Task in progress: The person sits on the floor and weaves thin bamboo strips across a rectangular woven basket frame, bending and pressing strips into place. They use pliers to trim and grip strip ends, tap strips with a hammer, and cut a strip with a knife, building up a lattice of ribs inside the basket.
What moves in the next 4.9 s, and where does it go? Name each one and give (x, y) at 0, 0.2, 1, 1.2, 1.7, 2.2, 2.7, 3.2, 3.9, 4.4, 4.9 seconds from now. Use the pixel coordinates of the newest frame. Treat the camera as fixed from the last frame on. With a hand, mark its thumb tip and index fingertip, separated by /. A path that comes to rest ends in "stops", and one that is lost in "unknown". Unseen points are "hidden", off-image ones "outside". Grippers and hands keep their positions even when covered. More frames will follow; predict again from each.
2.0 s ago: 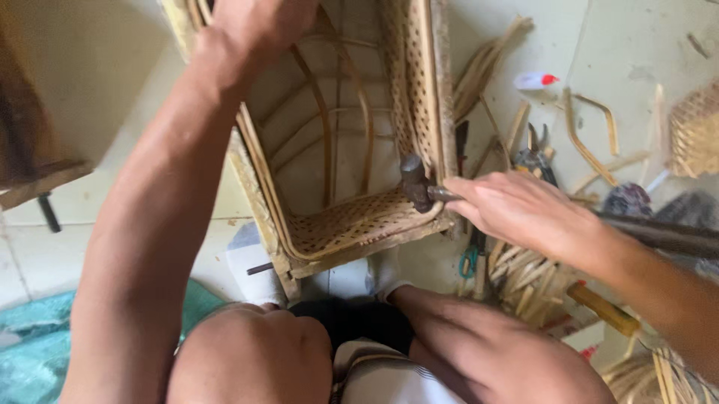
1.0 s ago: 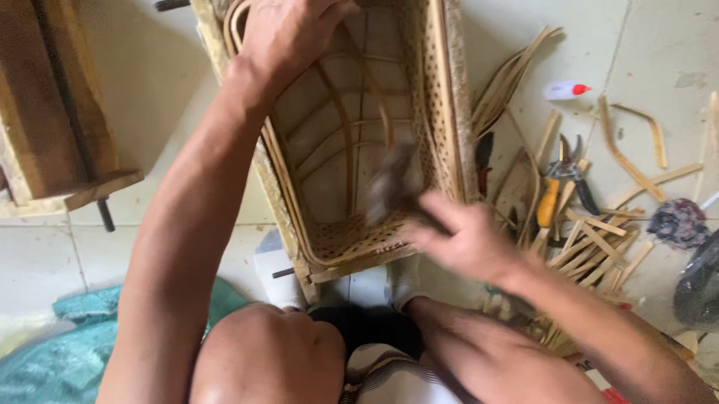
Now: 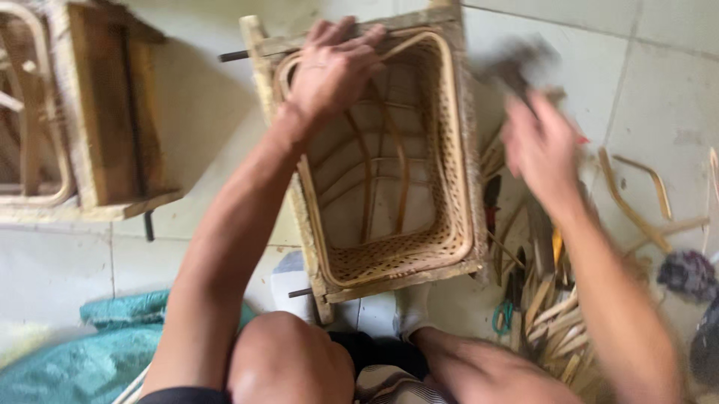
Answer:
woven basket in wooden frame: (373, 157) (375, 158) (362, 161) (366, 161) (366, 166) (363, 169) (357, 167) (361, 167) (364, 170) (364, 164) (363, 171)
metal hammer: (526, 99) (558, 245) (460, 305) stops
left hand: (379, 67)/(373, 61) (380, 62)/(373, 60) (351, 70)/(345, 71) (360, 73)/(357, 68) (364, 78)/(358, 70) (349, 86)/(340, 78) (342, 81)/(334, 75) (344, 70)/(336, 51) (341, 77)/(340, 51) (344, 73)/(340, 34) (333, 75)/(344, 55)
right hand: (515, 111)/(512, 101) (552, 245)/(549, 242) (482, 330)/(476, 318) (523, 259)/(520, 238) (290, 181)/(287, 168) (284, 186)/(275, 178) (285, 188)/(278, 188) (395, 118)/(378, 120) (432, 148)/(410, 133) (382, 86)/(377, 93) (351, 58)/(353, 79)

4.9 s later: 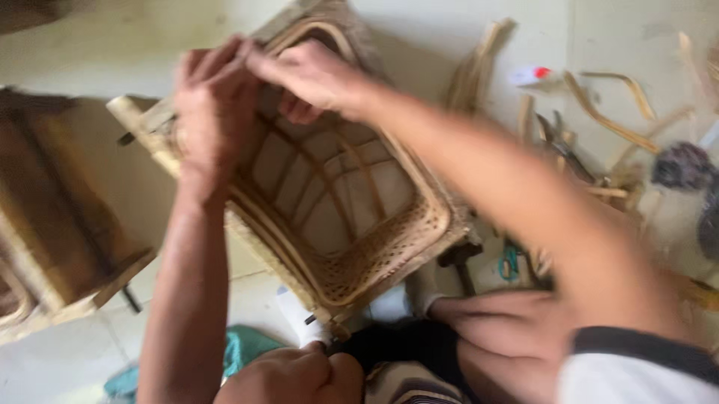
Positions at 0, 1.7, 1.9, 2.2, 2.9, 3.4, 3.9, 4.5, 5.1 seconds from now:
woven basket in wooden frame: (320, 168) hidden hidden (310, 147) (313, 157) (307, 157) (308, 158) (306, 165) (311, 170)
metal hammer: (463, 267) (463, 267) (463, 267) (463, 267) (463, 267) (463, 267) (463, 267) (465, 253) (315, 192)
thin arched bamboo strip: hidden (415, 147) (408, 143) (374, 110) (367, 117) (271, 146) stops
right hand: (261, 55)/(275, 75) (360, 57)/(355, 80) (351, 65)/(342, 67) (321, 82)/(309, 55) (310, 100)/(296, 77) (393, 186)/(400, 129) (470, 156)/(474, 132) (450, 256)/(460, 243) (334, 169)/(316, 183)

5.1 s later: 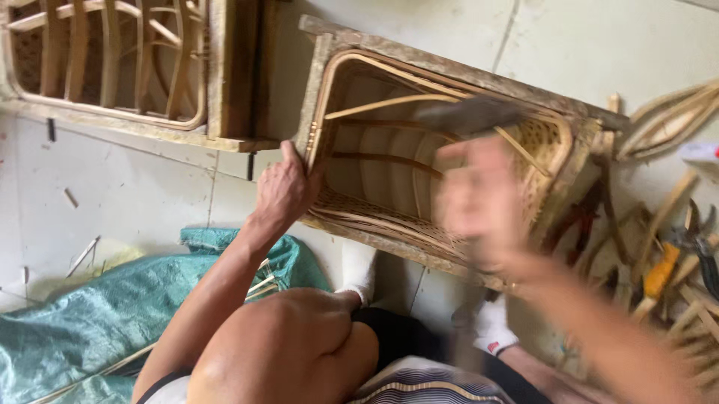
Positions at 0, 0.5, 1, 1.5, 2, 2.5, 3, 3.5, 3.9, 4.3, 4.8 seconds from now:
woven basket in wooden frame: (433, 155) (445, 165) (444, 162) (446, 151) (448, 158) (407, 158) (392, 157) (395, 159) (394, 150) (408, 151) (404, 147)
metal hammer: (474, 157) (352, 186) (372, 57) (337, 190) (308, 204) (618, 274) (571, 291) (530, 319) (552, 320) (540, 319) (537, 324)
knife with long wooden handle: (601, 309) (601, 309) (601, 309) (601, 309) (601, 309) (601, 309) (601, 309) (601, 309) (601, 309) (601, 309) (624, 330)
left hand: (323, 164)/(292, 157) (321, 163)/(296, 158) (334, 144)/(314, 116) (311, 117)/(318, 119) (284, 175)/(294, 178) (416, 275)/(437, 222) (389, 267)/(419, 239) (392, 265)/(416, 242) (393, 259)/(421, 230) (445, 254)/(446, 225) (524, 232)/(511, 219)
right hand: (493, 149)/(458, 158) (365, 157)/(339, 170) (380, 50)/(382, 60) (356, 194)/(353, 175) (329, 216)/(328, 184) (600, 274)/(595, 253) (549, 297)/(544, 295) (514, 332)/(520, 298) (528, 324)/(546, 317) (515, 315)/(528, 310) (593, 312)/(605, 318)

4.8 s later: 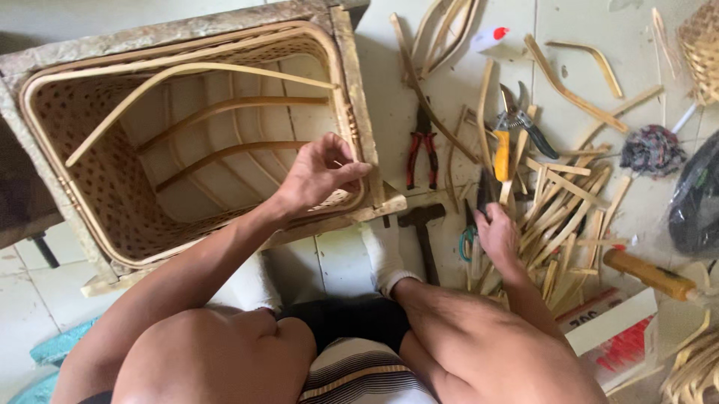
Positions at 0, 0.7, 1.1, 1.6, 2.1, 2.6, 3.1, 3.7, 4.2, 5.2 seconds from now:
woven basket in wooden frame: (197, 140) (206, 144) (204, 150) (210, 148) (206, 148) (210, 150) (212, 149) (214, 150) (210, 150) (208, 140)
knife with long wooden handle: (486, 208) (359, 202) (328, 211) (342, 210) (299, 148) (249, 122) (327, 114) (322, 114) (334, 41) (364, 248)
left hand: (363, 166)/(349, 160) (361, 126)/(364, 147) (387, 137)/(363, 130) (390, 139)/(366, 133) (386, 142)/(362, 136) (387, 145)/(368, 137) (389, 142)/(373, 137) (386, 138)/(371, 134) (376, 121)/(365, 121) (373, 153)/(354, 147)
right hand: (473, 203)/(484, 203) (423, 205)/(421, 198) (419, 217)/(423, 209) (429, 216)/(430, 208) (395, 143)/(403, 146) (386, 137)/(405, 145) (409, 129)/(427, 133) (426, 143)/(444, 149) (403, 64)/(426, 70) (402, 234)/(416, 244)

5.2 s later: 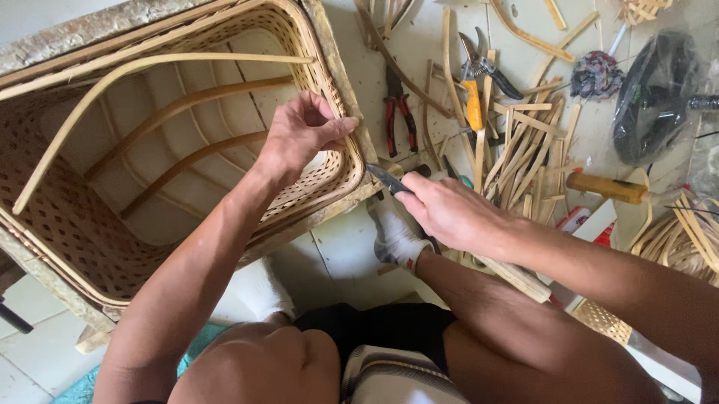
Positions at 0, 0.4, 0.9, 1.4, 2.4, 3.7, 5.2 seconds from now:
woven basket in wooden frame: (169, 140) (163, 137) (163, 141) (160, 140) (166, 139) (162, 143) (202, 133)
knife with long wooden handle: (418, 200) (412, 186) (411, 180) (477, 183) (388, 191) (474, 172) (438, 142)
red and black pliers: (398, 107) (398, 107) (398, 107) (398, 107) (398, 107) (398, 107) (420, 125)
left hand: (351, 120)/(329, 119) (353, 120)/(332, 119) (358, 116)/(338, 114) (323, 185)/(326, 155) (312, 207)/(300, 190) (337, 199)/(334, 191) (293, 183)/(294, 164)
right hand: (399, 195)/(415, 202) (395, 184)/(412, 196) (403, 186)/(408, 183) (472, 186)/(471, 179) (419, 185)/(375, 166) (465, 170)/(473, 147) (430, 141)/(438, 136)

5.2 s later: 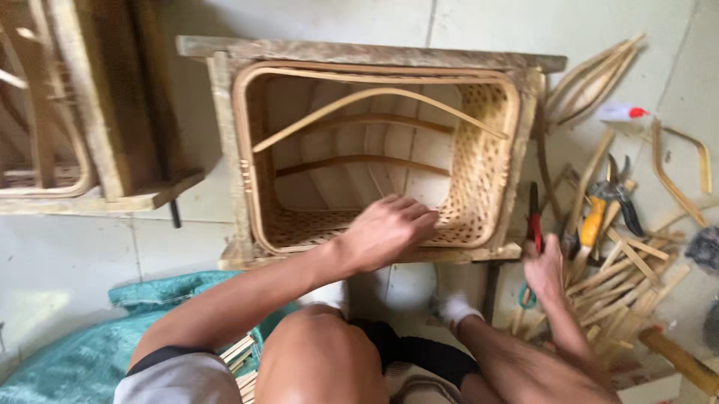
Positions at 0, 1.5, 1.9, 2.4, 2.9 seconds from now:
woven basket in wooden frame: (376, 159) (349, 146) (366, 141) (367, 143) (377, 131)
flat bent bamboo strip: hidden (691, 124) (349, 136) (336, 135) (339, 139)
red and black pliers: (535, 224) (524, 203) stops
left hand: (418, 228)/(427, 214) (251, 192)/(213, 172) (253, 188)/(221, 166) (254, 189)/(219, 168) (254, 176)/(228, 146)
right hand: (529, 238)/(538, 237) outside (292, 141)/(262, 118) (281, 146)/(252, 127) (288, 140)/(268, 129)

